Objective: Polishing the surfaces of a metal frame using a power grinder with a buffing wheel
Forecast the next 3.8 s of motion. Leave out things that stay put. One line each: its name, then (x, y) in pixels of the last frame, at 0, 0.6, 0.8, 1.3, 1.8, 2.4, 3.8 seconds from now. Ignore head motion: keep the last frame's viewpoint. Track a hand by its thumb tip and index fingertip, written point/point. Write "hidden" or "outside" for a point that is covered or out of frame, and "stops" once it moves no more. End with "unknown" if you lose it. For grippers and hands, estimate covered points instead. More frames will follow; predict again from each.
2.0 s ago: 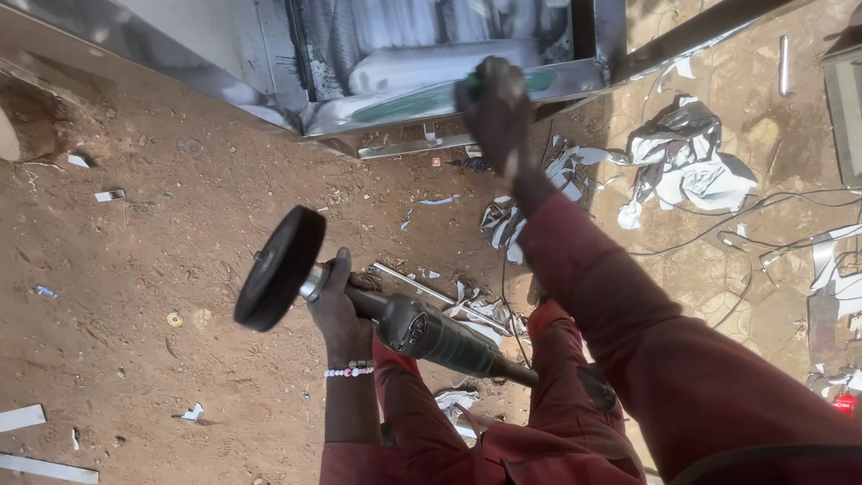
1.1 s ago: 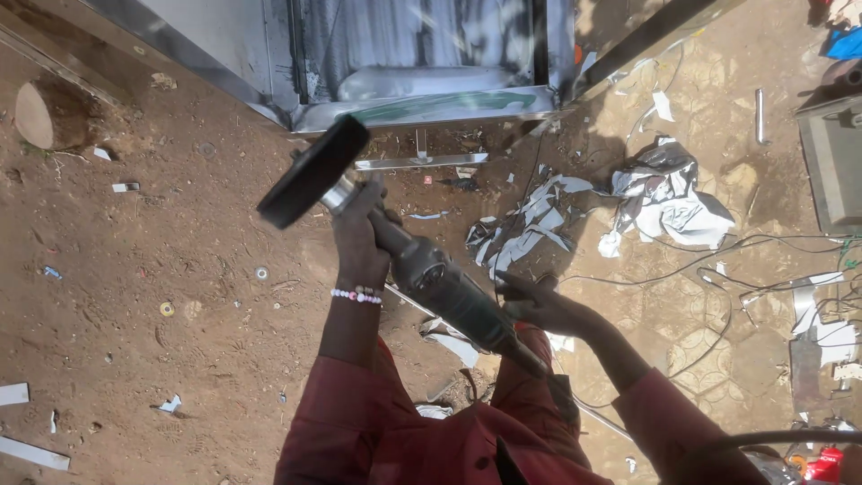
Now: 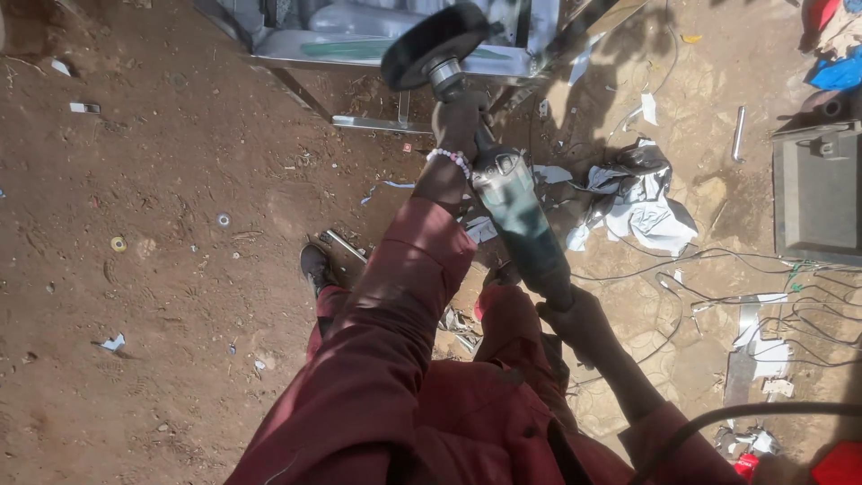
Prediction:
power grinder with black buffing wheel: (502, 175) (351, 159) (367, 161) (522, 189) (383, 169) (550, 175) (455, 152)
left hand: (483, 106)/(479, 105) (326, 92)/(313, 87) (342, 89)/(328, 86) (518, 104)/(501, 109) (373, 100)/(358, 95) (536, 100)/(532, 99) (453, 94)/(443, 84)
right hand: (543, 309)/(555, 316) (424, 279)/(432, 277) (430, 283)/(438, 284) (537, 325)/(550, 331) (430, 306)/(437, 301) (593, 328)/(603, 333) (456, 317)/(467, 315)

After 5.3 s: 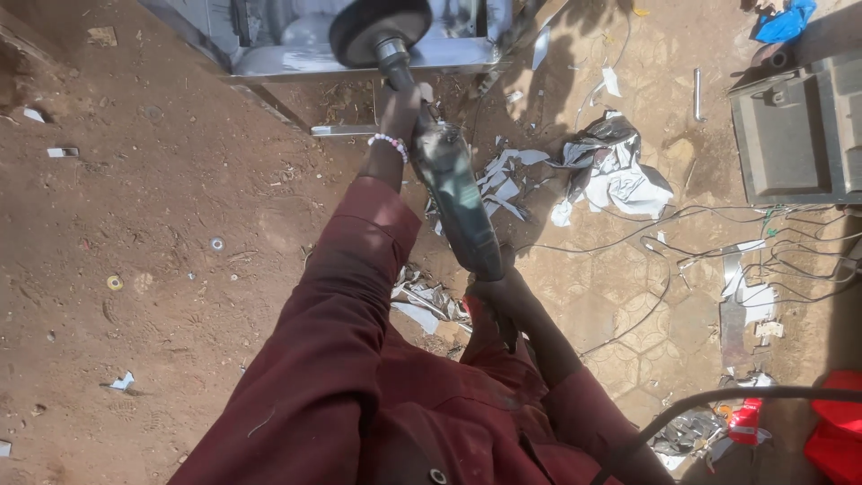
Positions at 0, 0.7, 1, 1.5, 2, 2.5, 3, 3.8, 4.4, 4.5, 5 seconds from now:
power grinder with black buffing wheel: (439, 152) (348, 152) (470, 152) (382, 155) (473, 146) (598, 107) (611, 114) (467, 157) (395, 125) (396, 123) (434, 168)
left hand: (420, 88)/(429, 97) (333, 97)/(307, 96) (461, 97)/(461, 99) (369, 99)/(362, 95) (454, 87)/(454, 89) (568, 52)/(570, 53) (568, 61)/(575, 67) (452, 93)/(447, 95) (344, 78)/(334, 81) (348, 76)/(336, 76) (414, 114)/(401, 107)
right hand: (474, 290)/(490, 260) (400, 296)/(411, 298) (488, 301)/(497, 297) (427, 293)/(438, 290) (530, 283)/(532, 282) (741, 224)/(771, 215) (780, 222)/(779, 211) (498, 307)/(506, 303) (494, 180)/(492, 173) (491, 185)/(489, 176) (472, 268)/(478, 265)

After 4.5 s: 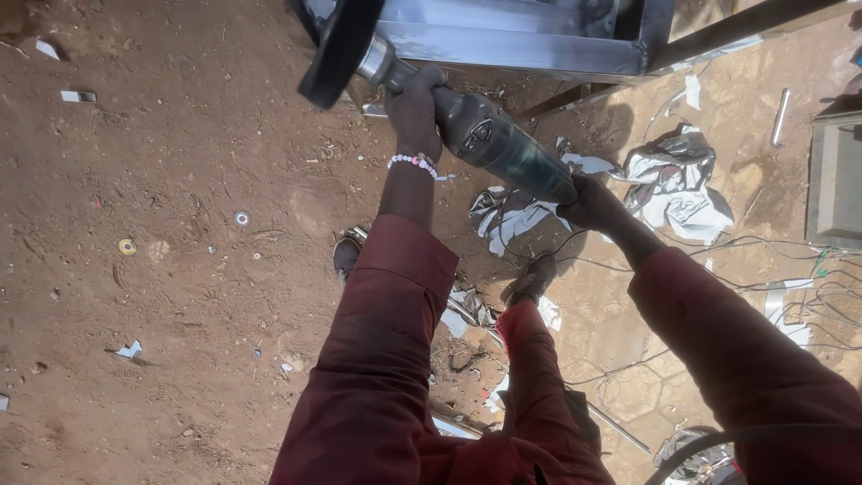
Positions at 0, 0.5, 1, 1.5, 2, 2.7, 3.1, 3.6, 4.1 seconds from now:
power grinder with black buffing wheel: (477, 131) (508, 186) (495, 191) (583, 185) (526, 162) (512, 182) (523, 184) (442, 160) (594, 212)
left hand: (443, 77)/(425, 73) (505, 126)/(488, 115) (517, 122)/(501, 109) (593, 120)/(594, 118) (531, 98)/(518, 101) (527, 108)/(509, 109) (527, 112)/(518, 104) (437, 93)/(431, 83) (613, 139)/(583, 126)
right hand: (563, 209)/(561, 198) (529, 297)/(532, 291) (481, 352)/(490, 351) (547, 358)/(555, 348) (511, 344)/(524, 348) (521, 355)/(527, 346) (512, 356)/(526, 353) (454, 332)/(464, 327) (571, 362)/(577, 360)

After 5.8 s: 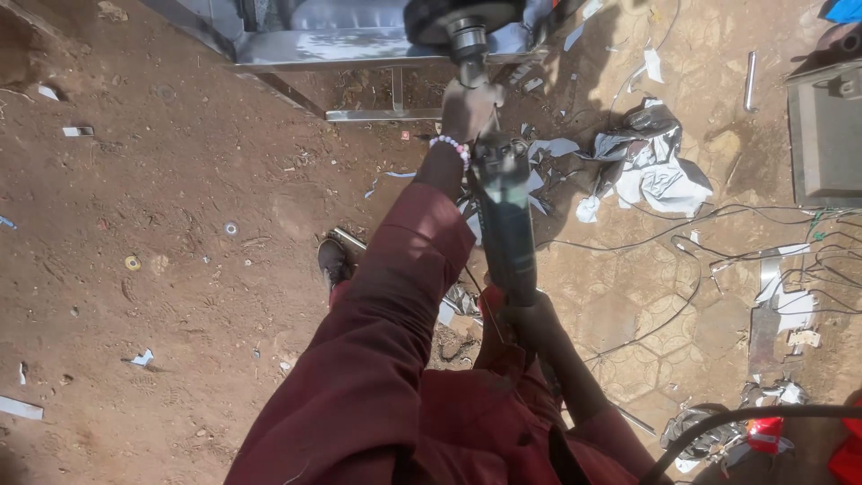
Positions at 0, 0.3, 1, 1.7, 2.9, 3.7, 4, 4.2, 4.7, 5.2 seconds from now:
power grinder with black buffing wheel: (501, 167) (442, 168) (382, 195) (454, 237) (402, 182) (399, 183) (376, 178) (367, 177) (430, 185) (396, 183)
left hand: (490, 96)/(490, 96) (437, 99)/(429, 94) (361, 120)/(350, 118) (440, 187)/(431, 184) (398, 145)/(392, 141) (394, 145)/(386, 141) (373, 143)/(361, 139) (363, 144)/(349, 140) (429, 145)/(422, 139) (394, 146)/(386, 141)
right hand: (501, 318)/(510, 312) (461, 312)/(470, 306) (436, 318)/(443, 309) (498, 345)/(506, 335) (425, 267)/(427, 264) (418, 260)/(421, 259) (409, 256)/(408, 254) (404, 254)/(403, 252) (434, 269)/(438, 268) (418, 264)/(419, 260)

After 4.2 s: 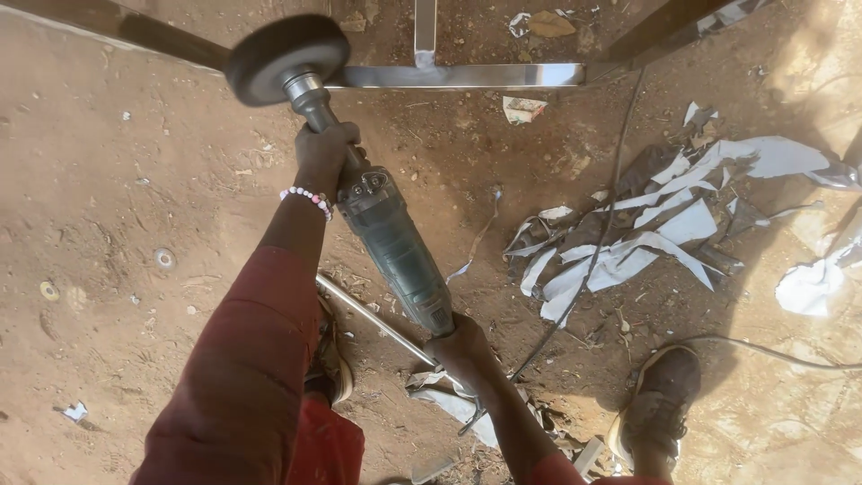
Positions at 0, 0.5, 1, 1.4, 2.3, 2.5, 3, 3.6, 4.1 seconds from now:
power grinder with black buffing wheel: (370, 202) (491, 220) (426, 213) (491, 227) (453, 213) (423, 209) (465, 207) (424, 308) (391, 311)
left hand: (365, 138)/(344, 129) (496, 145)/(483, 132) (426, 145)/(411, 133) (490, 158)/(477, 145) (453, 148)/(438, 135) (422, 140)/(408, 127) (462, 141)/(453, 129) (419, 237)/(403, 217) (377, 247)/(362, 228)
right hand: (428, 352)/(429, 340) (484, 368)/(490, 365) (455, 363)/(457, 352) (503, 381)/(509, 377) (473, 371)/(476, 361) (456, 366)/(457, 356) (478, 365)/(483, 362) (410, 218)/(411, 204) (459, 147)/(464, 137)

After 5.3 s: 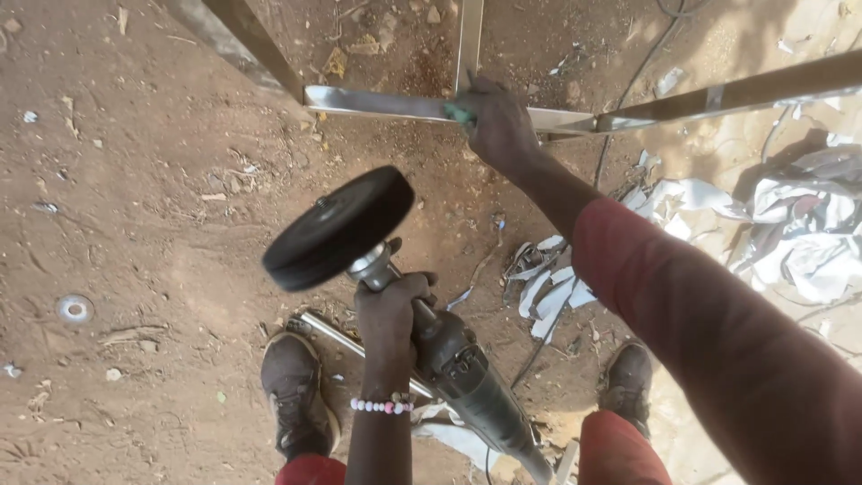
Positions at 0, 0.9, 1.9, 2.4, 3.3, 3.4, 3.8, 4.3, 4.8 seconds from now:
power grinder with black buffing wheel: (451, 357) (429, 323) (453, 247) (449, 242) (441, 233) (446, 232) (461, 221) (401, 234) (470, 250)
left hand: (424, 286)/(404, 244) (410, 232)/(395, 238) (463, 170)/(452, 162) (452, 167)/(445, 158) (443, 163)/(428, 153) (446, 162)/(429, 149) (464, 145)/(446, 132) (400, 161)/(392, 156) (473, 176)/(465, 167)
right hand: (455, 111)/(452, 117) (498, 436)/(507, 419) (459, 396)/(467, 405) (458, 396)/(464, 398) (468, 379)/(476, 383) (465, 378)/(474, 384) (477, 365)/(478, 362) (443, 381)/(438, 363) (474, 394)/(482, 397)

